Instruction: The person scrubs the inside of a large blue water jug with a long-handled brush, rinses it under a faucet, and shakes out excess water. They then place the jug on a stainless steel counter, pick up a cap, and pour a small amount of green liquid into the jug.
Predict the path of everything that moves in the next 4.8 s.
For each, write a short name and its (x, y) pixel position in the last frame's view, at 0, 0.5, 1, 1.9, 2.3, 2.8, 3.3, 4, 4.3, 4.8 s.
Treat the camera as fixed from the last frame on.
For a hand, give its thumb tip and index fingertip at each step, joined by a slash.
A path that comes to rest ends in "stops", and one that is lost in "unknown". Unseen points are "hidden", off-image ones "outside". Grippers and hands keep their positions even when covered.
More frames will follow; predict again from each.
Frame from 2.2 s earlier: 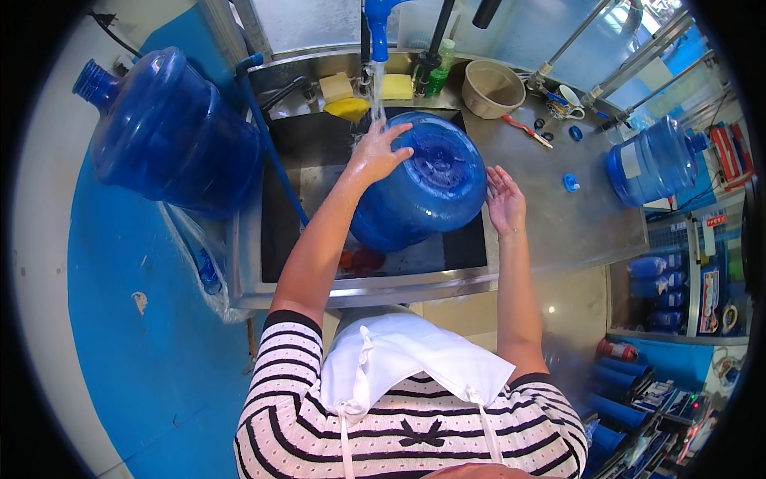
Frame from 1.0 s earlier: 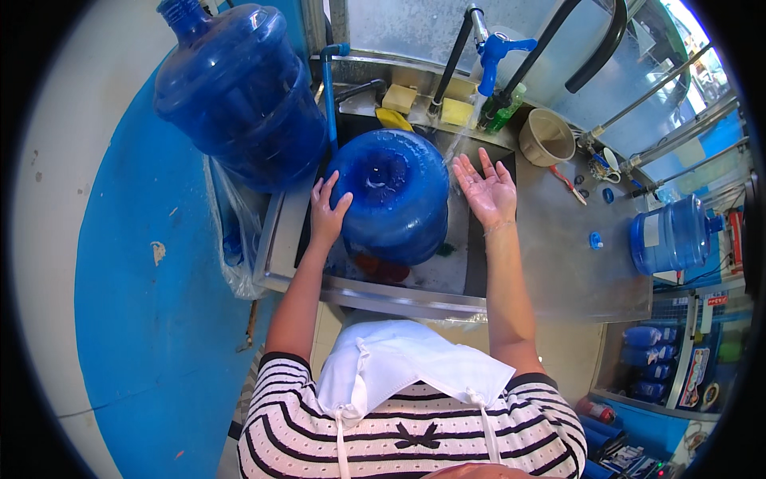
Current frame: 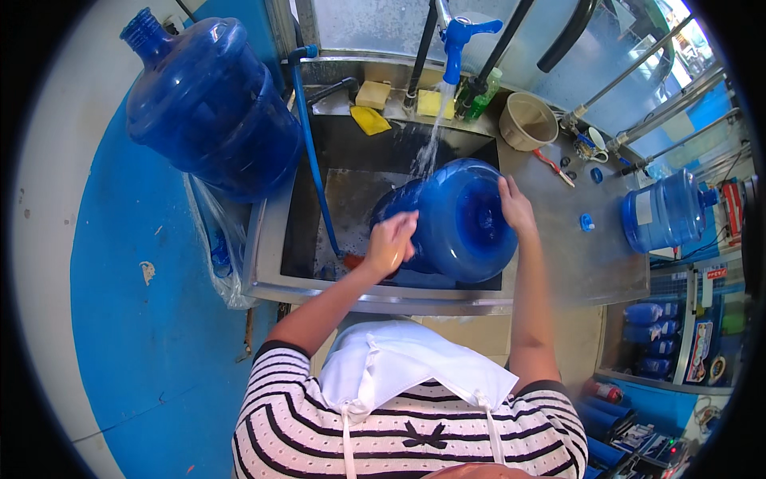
large blue water jug: (449, 223) (421, 228) (386, 224) (445, 193) (435, 228) (372, 191) (397, 174) (444, 208) (423, 192) (423, 194)
left hand: (410, 220)/(411, 212) (362, 206)/(353, 175) (360, 208)/(357, 179) (419, 177)/(415, 156) (391, 215)/(376, 185) (326, 181)/(310, 160) (364, 138)/(340, 125) (419, 224)/(382, 182) (395, 174)/(367, 153) (386, 178)/(358, 169)
right hand: (496, 179)/(509, 177) (422, 304)/(444, 299) (442, 245)/(457, 197) (504, 193)/(515, 183) (484, 219)/(498, 178) (480, 64)/(495, 37) (476, 155)/(489, 121) (478, 232)/(502, 228) (461, 194)/(487, 169) (468, 202)/(489, 176)

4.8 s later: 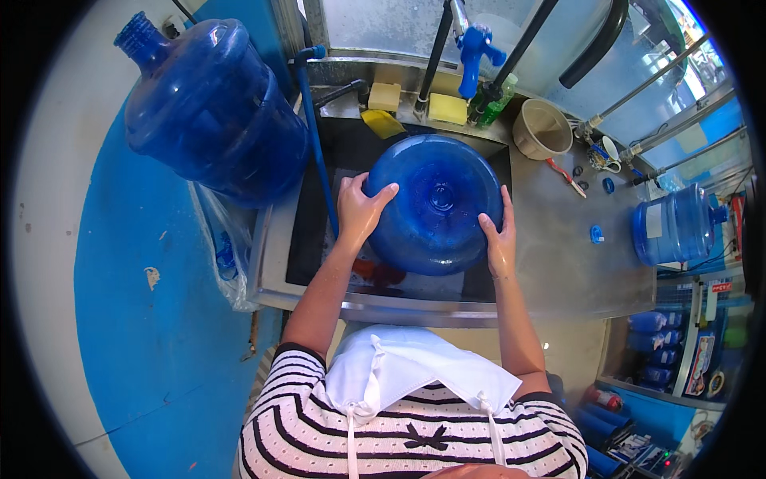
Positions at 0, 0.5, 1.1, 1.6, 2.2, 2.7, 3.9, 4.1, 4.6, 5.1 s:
large blue water jug: (433, 205) (441, 218) (456, 248) (462, 242) (463, 244) (466, 247) (462, 251) (466, 250) (469, 246) (459, 229)
left hand: (396, 187)/(367, 176) (397, 199)/(381, 189) (450, 307)/(436, 255) (461, 203)/(470, 184) (455, 207)/(463, 187) (432, 200)/(438, 186) (419, 260)/(423, 259) (433, 208)/(435, 187) (411, 228)/(420, 230) (418, 234)/(402, 202)
right hand: (479, 215)/(501, 188) (494, 219)/(509, 187) (490, 196)/(488, 184) (464, 310)/(455, 300) (460, 322)/(461, 312) (442, 299)/(445, 287) (537, 266)/(540, 254) (534, 266)/(539, 255) (549, 260)/(545, 254) (517, 242)/(522, 227)

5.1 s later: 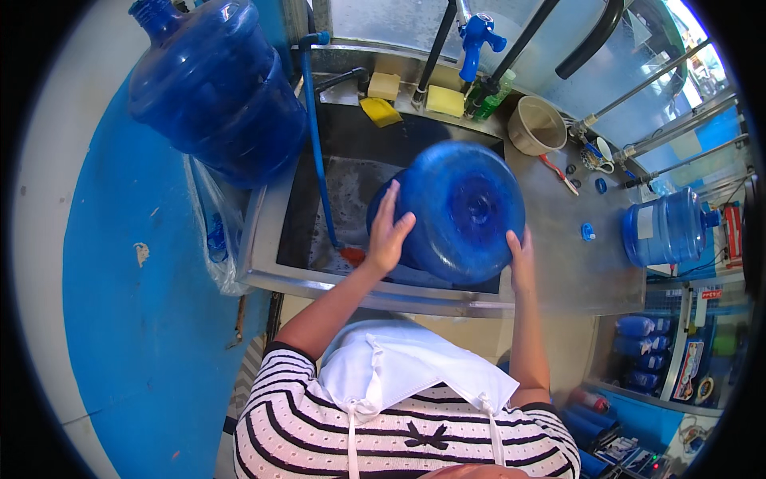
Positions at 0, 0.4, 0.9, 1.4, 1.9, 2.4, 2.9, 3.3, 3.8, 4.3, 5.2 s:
large blue water jug: (452, 216) (431, 183) (425, 175) (450, 237) (453, 238) (456, 238) (442, 233) (450, 236) (443, 196) (420, 180) (410, 182)
left hand: (411, 217)/(397, 186) (372, 175)/(366, 159) (368, 165)/(365, 150) (427, 274)/(415, 229) (420, 260)/(433, 253) (446, 229)/(439, 199) (434, 284)/(442, 275) (460, 209)/(454, 185) (442, 177)/(393, 157) (410, 149)/(372, 150) (411, 148)/(374, 148)
right hand: (509, 231)/(514, 219) (483, 184)/(496, 179) (481, 168)/(493, 166) (527, 212)/(521, 207) (450, 236)/(445, 219) (529, 243)/(524, 237) (458, 219)/(455, 198) (513, 241)/(516, 228) (500, 186)/(514, 177) (475, 155)/(496, 144) outside

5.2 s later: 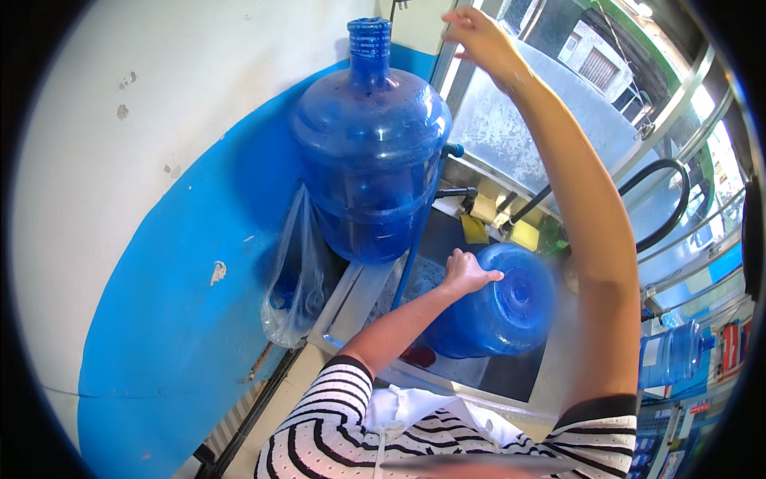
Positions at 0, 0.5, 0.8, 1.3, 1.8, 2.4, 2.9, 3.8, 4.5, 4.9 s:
large blue water jug: (491, 303) (489, 304) (498, 309) (605, 337) (595, 333) (593, 342) (581, 330) (617, 360) (621, 331) (619, 339)
left hand: (502, 277)/(467, 265) (497, 277)/(462, 264) (504, 284)/(471, 272) (646, 305)/(625, 297) (616, 226)/(611, 218) (511, 314)/(518, 319) (503, 305)/(519, 311) (655, 299)/(652, 255) (609, 312)/(618, 298) (400, 327)/(403, 315)
right hand: (439, 34)/(442, 22) outside (560, 300)/(565, 289) (673, 349)/(672, 332) (660, 364)/(652, 359) (657, 365)/(652, 359) (671, 318)/(666, 297) (631, 437)/(629, 426) (569, 376)/(589, 382) (465, 331)/(463, 322)

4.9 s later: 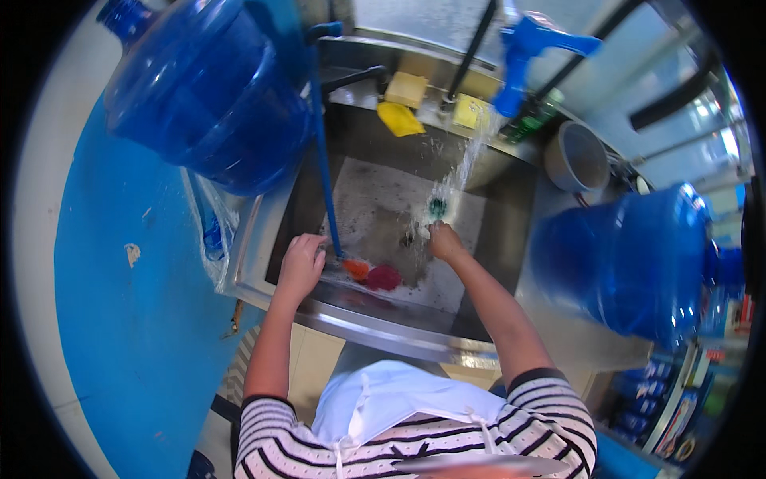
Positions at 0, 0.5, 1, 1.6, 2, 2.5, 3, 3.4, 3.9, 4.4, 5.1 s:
large blue water jug: (628, 263) (628, 263) (628, 263) (628, 263) (628, 263) (628, 263) (628, 263) (628, 263) (628, 263) (628, 263) (623, 227)
green scouring pad: (437, 208) (439, 249) (443, 265) stops
left hand: (322, 255)/(323, 240) (303, 275)/(304, 271) (302, 277)/(302, 274) (300, 276)/(299, 275) (302, 273)/(300, 273) (323, 271)/(321, 269) (327, 270)/(326, 261) (346, 260)/(350, 261) (445, 148)/(461, 159) (437, 223)/(433, 209) (574, 331)/(561, 272)
right hand: (430, 240)/(429, 230) (445, 242)/(439, 237) (429, 226)/(431, 226) (430, 224)/(433, 225) (419, 222)/(417, 220) (306, 236)/(304, 230) (223, 210)/(215, 202) (429, 148)/(422, 149) (548, 54)/(572, 31) (499, 265)/(501, 212) (640, 200)/(647, 184)

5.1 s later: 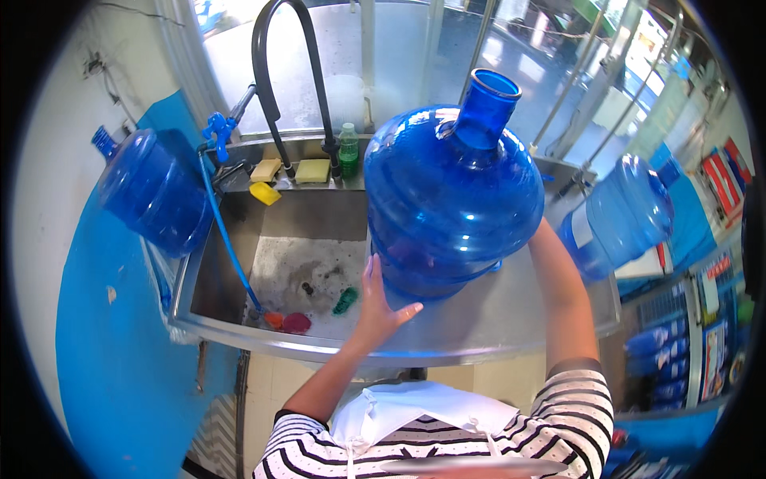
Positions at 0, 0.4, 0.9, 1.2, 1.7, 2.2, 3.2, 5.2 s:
large blue water jug: (449, 198) (441, 189) (443, 182) (444, 181) (450, 180) (446, 176) (354, 237) (323, 173)
left hand: (422, 309)/(374, 256) (446, 282)/(376, 251) (442, 270)/(374, 242) (445, 267)/(379, 242) (449, 263)/(384, 241) (431, 277)/(384, 240) (266, 283)/(281, 272) (164, 60)/(193, 57)
right hand: (489, 171)/(493, 153) (464, 158)/(463, 143) (457, 148)/(456, 135) (464, 154)/(462, 140) (467, 176)/(465, 161) (464, 185)/(461, 171) (498, 134)/(491, 141) (336, 250)/(334, 238)

